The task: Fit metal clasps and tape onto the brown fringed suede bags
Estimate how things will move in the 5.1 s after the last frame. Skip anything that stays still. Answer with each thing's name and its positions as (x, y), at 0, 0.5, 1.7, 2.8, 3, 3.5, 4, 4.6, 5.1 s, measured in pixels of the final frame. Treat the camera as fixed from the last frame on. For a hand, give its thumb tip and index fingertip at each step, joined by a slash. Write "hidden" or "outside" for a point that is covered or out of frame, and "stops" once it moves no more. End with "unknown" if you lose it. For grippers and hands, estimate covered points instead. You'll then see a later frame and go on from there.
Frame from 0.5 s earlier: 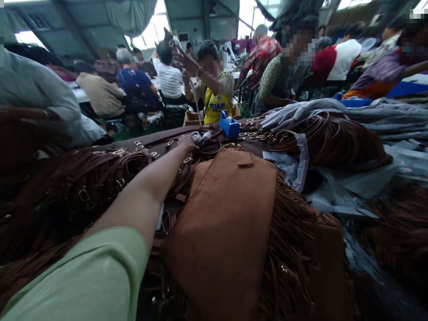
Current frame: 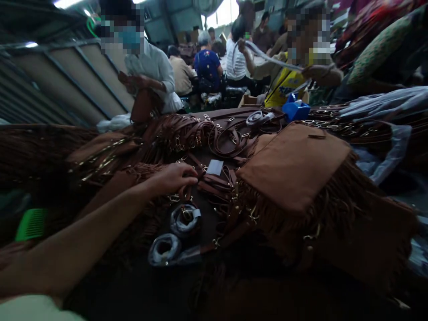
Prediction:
coiled strap in white wrapping: (165, 250) (170, 245) outside outside outside outside outside outside outside
left hand: (200, 180)/(200, 178) (168, 268)/(169, 247) outside/(293, 305) outside outside outside outside outside outside

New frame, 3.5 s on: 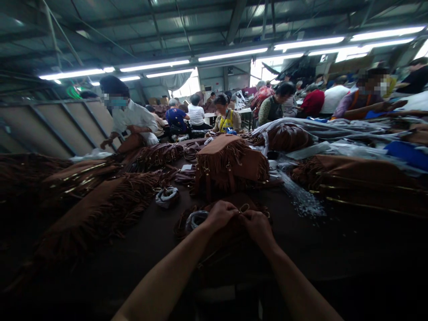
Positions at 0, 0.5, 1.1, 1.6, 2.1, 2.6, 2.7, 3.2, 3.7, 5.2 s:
brown fringed suede bag: (226, 230) (228, 229) (227, 226) (223, 225) (224, 223) (223, 223) (223, 223) (221, 227) (222, 218) (223, 218)
coiled strap in white wrapping: (198, 221) (199, 220) (197, 222) (197, 223) (197, 223) (197, 223) (197, 223) (198, 223) (212, 241) hidden
left hand: (238, 212)/(239, 214) (238, 207)/(238, 208) (242, 202)/(242, 203) (246, 209)/(247, 209) (248, 213)/(244, 208) (247, 215)/(244, 209) (246, 215)/(242, 210) (209, 213)/(205, 204) (213, 239)/(208, 233) (225, 232)/(225, 233)
right hand: (241, 215)/(239, 218) (249, 208)/(248, 210) (255, 202)/(253, 200) (250, 206)/(248, 206) (247, 211)/(246, 210) (246, 214)/(244, 214) (247, 215)/(243, 215) (246, 219)/(241, 212) (224, 243)/(227, 223) (222, 226)/(223, 229)

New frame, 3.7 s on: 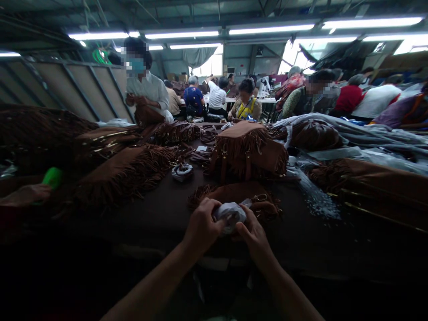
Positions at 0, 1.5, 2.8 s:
brown fringed suede bag: (237, 200) (237, 200) (228, 208)
left hand: (228, 215)/(223, 209) (239, 212)/(238, 213) (185, 224)/(188, 224)
right hand: (238, 221)/(240, 205) (233, 207)/(233, 210) (269, 236)/(266, 233)

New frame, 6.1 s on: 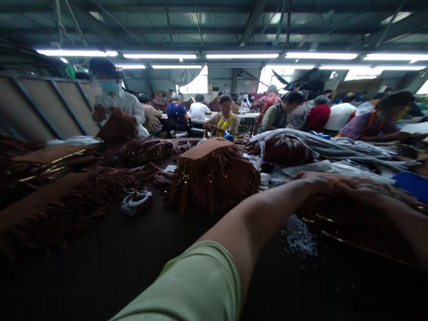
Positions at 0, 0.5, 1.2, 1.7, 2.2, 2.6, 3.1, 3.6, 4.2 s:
brown fringed suede bag: (297, 205) (352, 197) stops
brown fringed suede bag: (209, 151) (215, 149) (206, 239) (179, 243) (189, 241) (192, 246) (194, 244) (189, 246) (188, 248)

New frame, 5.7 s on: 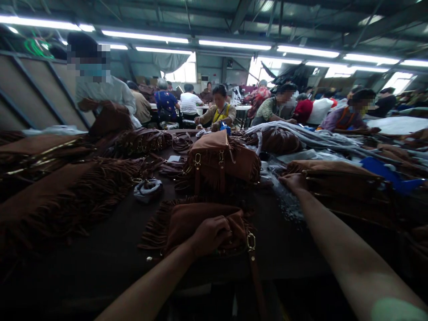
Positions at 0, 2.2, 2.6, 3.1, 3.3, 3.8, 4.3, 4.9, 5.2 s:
brown fringed suede bag: (204, 227) (200, 229) (200, 228) (200, 227) (200, 226) (195, 226) (200, 229) (201, 229) (206, 235)
coiled strap in white wrapping: (148, 190) (148, 190) (148, 190) (148, 190) (148, 190) (148, 190) (150, 190) (167, 197) (190, 209)
left hand: (230, 233)/(229, 235) (231, 236)/(230, 234) (231, 235)/(232, 234) (230, 232)/(231, 231) (229, 228)/(228, 227) (225, 220)/(226, 220) (163, 196)/(159, 191) (168, 205)/(169, 200) (184, 223)/(190, 213)
right hand: (278, 178)/(282, 180) (253, 210)/(255, 212) (235, 240)/(235, 245) (233, 236)/(234, 239) (235, 240)/(231, 234) (224, 225)/(227, 221) (228, 225)/(229, 221) stops

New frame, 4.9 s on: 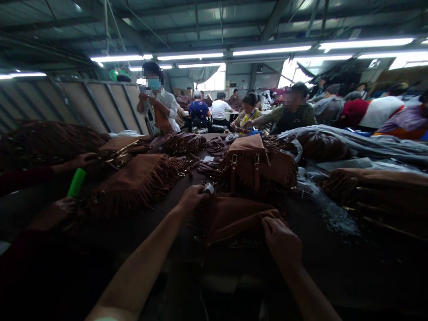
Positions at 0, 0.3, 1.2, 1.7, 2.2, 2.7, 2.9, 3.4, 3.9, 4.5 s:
brown fringed suede bag: (237, 220) (243, 226) (246, 226) (240, 224) (242, 224) (244, 223) (249, 226) (244, 225) stops
coiled strap in white wrapping: (207, 189) (231, 200) (243, 210) (233, 206) stops
left hand: (209, 195)/(209, 191) (227, 210)/(231, 202) (250, 219)/(252, 213) (255, 220)/(258, 217) (256, 221)/(259, 218) (258, 211)/(259, 213) (258, 205)/(259, 206) (261, 205)/(261, 207) (266, 214)/(270, 215) (265, 213)/(266, 215)
right hand: (265, 221)/(264, 219) (266, 220)/(263, 218) (265, 220)/(261, 218) (262, 220)/(258, 220) (262, 220)/(258, 222) (266, 219)/(265, 218) (289, 209)/(280, 208) (278, 209)/(275, 207) (270, 212)/(266, 210) (268, 213)/(265, 213)

